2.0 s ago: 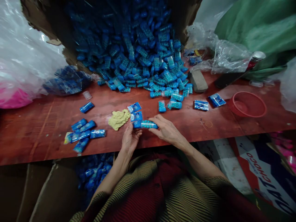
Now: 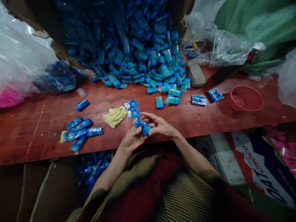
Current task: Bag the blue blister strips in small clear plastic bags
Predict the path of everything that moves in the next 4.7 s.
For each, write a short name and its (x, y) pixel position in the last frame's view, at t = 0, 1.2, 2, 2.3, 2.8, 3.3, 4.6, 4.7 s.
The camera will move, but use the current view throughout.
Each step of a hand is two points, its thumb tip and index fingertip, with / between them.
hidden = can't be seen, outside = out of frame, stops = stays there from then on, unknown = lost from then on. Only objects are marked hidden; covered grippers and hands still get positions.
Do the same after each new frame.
small blue-capped bottle of tablets: (144, 128) (140, 126) (79, 114) stops
blue printed plastic sleeve: (140, 125) (137, 125) (79, 113) stops
blue printed plastic sleeve: (134, 113) (134, 113) (132, 114) (132, 113) (129, 118) (133, 117) (139, 114) (136, 116)
left hand: (143, 125)/(144, 117) (139, 124)/(141, 122) (108, 122)/(113, 120) (127, 121)/(128, 120) (131, 118)/(130, 118) (134, 117)/(133, 118) (131, 112)/(129, 110) (137, 116)/(136, 116)
right hand: (147, 135)/(139, 114) (143, 131)/(138, 118) (136, 115)/(136, 110) (135, 114)/(136, 109) (134, 117)/(134, 116) (133, 117)/(136, 120) (142, 109)/(142, 112) (140, 111)/(140, 114)

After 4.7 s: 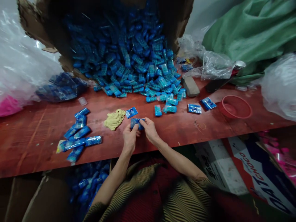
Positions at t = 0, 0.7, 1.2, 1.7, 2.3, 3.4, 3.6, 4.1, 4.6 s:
blue printed plastic sleeve: (137, 124) (113, 135) (132, 130) (138, 130) (139, 132) (137, 133) stops
small blue-capped bottle of tablets: (158, 111) (158, 111) (158, 111) (158, 111) (158, 111) (158, 111) (158, 111) (147, 120) (148, 134)
left hand: (137, 124)/(136, 124) (114, 132)/(113, 133) (132, 128)/(130, 131) (138, 128)/(138, 129) (138, 132)/(139, 134) (131, 131)/(134, 135) (136, 135)/(136, 136) (131, 132)/(133, 138) (131, 132)/(134, 137)
right hand: (140, 120)/(141, 122) (114, 123)/(110, 118) (134, 129)/(136, 131) (141, 125)/(144, 131) (141, 127)/(140, 122) (141, 133)/(137, 121) (141, 134)/(138, 121) (145, 126)/(143, 118) (149, 137)/(143, 130)

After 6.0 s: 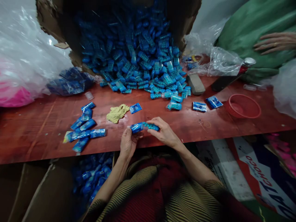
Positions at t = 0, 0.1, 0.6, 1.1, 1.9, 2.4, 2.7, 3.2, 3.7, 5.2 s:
blue printed plastic sleeve: (136, 128) (136, 128) (138, 128) (139, 128) (140, 122) (144, 120) (146, 120) (142, 120) (142, 125) (99, 123)
small blue-capped bottle of tablets: (151, 126) (152, 126) (149, 128) (149, 129) (146, 126) (147, 123) (149, 123) (147, 122) (146, 128) (99, 123)
left hand: (131, 127)/(135, 128) (130, 127)/(135, 128) (131, 127)/(135, 128) (132, 126)/(133, 129) (144, 123)/(143, 122) (148, 124)/(150, 120) (150, 123)/(153, 120) (148, 122)/(149, 123) (146, 124)/(148, 121) (91, 124)/(105, 118)
right hand: (149, 129)/(146, 123) (149, 129)/(146, 122) (148, 133)/(144, 126) (148, 133)/(145, 127) (150, 127)/(148, 117) (148, 133)/(146, 115) (150, 131)/(148, 112) (150, 127)/(150, 124) (150, 133)/(148, 116) (148, 125)/(145, 120)

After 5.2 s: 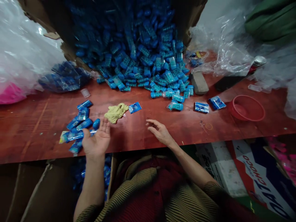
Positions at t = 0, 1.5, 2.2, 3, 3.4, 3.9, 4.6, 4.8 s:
blue printed plastic sleeve: (96, 124) (94, 113) stops
small blue-capped bottle of tablets: (96, 125) (94, 114) stops
blue printed plastic sleeve: hidden (140, 118) (141, 121) (139, 123) (141, 123) (140, 122) (141, 124) (143, 125)
left hand: (87, 127)/(102, 120) (126, 120)/(119, 113) (128, 111)/(125, 105) (137, 124)/(136, 124) (140, 126)/(140, 125) (141, 121)/(141, 122) (139, 124)/(139, 127) (139, 125)/(139, 128)
right hand: (148, 128)/(145, 121) (144, 121)/(144, 120) (142, 113)/(140, 109) (142, 126)/(139, 122) (142, 123)/(142, 125) (143, 119)/(144, 124) (155, 118)/(153, 111) (148, 127)/(145, 116)

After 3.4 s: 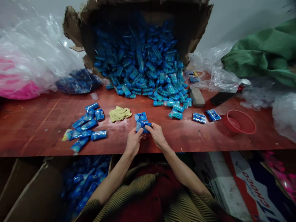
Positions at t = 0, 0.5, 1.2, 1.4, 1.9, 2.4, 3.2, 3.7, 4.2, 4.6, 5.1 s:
blue printed plastic sleeve: (144, 126) (143, 125) (144, 127) (145, 128) (148, 132) (149, 131) (143, 130) (142, 129) (143, 131) stops
small blue-capped bottle of tablets: (176, 115) (176, 115) (176, 115) (176, 115) (176, 115) (176, 115) (169, 113) (161, 120) (158, 131) (157, 131) (153, 133)
small blue-capped bottle of tablets: hidden hidden hidden hidden hidden hidden (170, 109) (160, 114) stops
left hand: (144, 128)/(143, 127) (145, 124)/(144, 125) (142, 127)/(141, 130) (142, 127)/(142, 131) (146, 129)/(145, 132) (143, 130)/(145, 133) (140, 130)/(142, 132) (137, 129)/(140, 132) (139, 130)/(142, 131) (138, 129)/(142, 130) (140, 127)/(141, 129)
right hand: (145, 126)/(145, 128) (146, 122)/(147, 128) (157, 123)/(156, 116) (150, 129)/(148, 120) (154, 131)/(149, 120) (156, 127)/(154, 118) (168, 117)/(169, 112) (159, 124)/(156, 118) (156, 134)/(151, 128) (155, 133)/(150, 128) (151, 136)/(148, 129)

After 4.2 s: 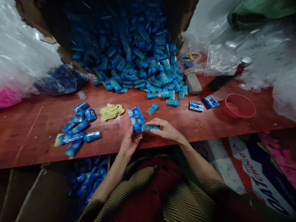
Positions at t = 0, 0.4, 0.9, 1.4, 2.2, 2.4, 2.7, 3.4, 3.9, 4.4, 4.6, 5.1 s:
small blue-capped bottle of tablets: (152, 128) (150, 127) (146, 130) (143, 131) stops
left hand: (133, 127)/(136, 128) (132, 126)/(136, 127) (133, 125)/(134, 127) (136, 127)/(137, 123) (140, 127)/(141, 125) (141, 127)/(141, 125) (142, 128)/(142, 125) (141, 128)/(141, 123) (142, 127)/(143, 122) (142, 128)/(144, 124) (143, 127)/(145, 125) (144, 129)/(146, 125)
right hand: (150, 130)/(145, 125) (149, 130)/(143, 124) (145, 133)/(141, 125) (145, 133)/(141, 122) (144, 135)/(141, 116) (144, 134)/(141, 116) (146, 134)/(142, 117) (143, 138)/(141, 116) (144, 138)/(140, 118) stops

